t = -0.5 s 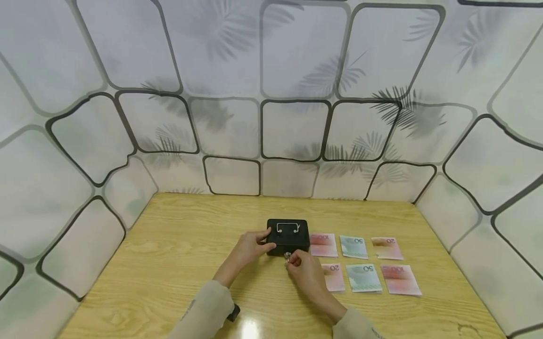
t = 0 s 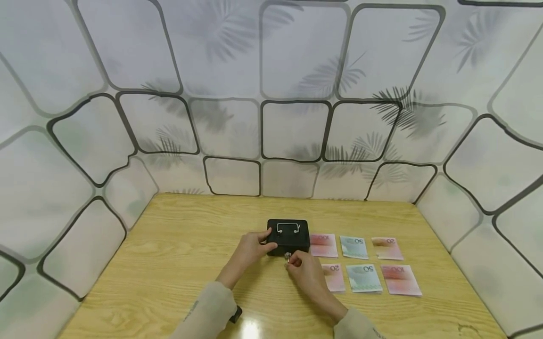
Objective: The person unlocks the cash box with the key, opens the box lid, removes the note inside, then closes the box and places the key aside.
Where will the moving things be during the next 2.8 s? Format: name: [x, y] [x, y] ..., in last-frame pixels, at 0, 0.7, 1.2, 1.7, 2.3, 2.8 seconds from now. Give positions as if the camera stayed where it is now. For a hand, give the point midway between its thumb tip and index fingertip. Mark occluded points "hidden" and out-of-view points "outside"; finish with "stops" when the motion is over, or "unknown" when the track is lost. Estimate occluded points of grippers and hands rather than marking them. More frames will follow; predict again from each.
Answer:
small silver key: [288, 259] [288, 259] [288, 260] [287, 268] [281, 281] [280, 286]
right hand: [288, 265] [288, 266] [288, 269] [290, 272] [285, 284] [284, 286]

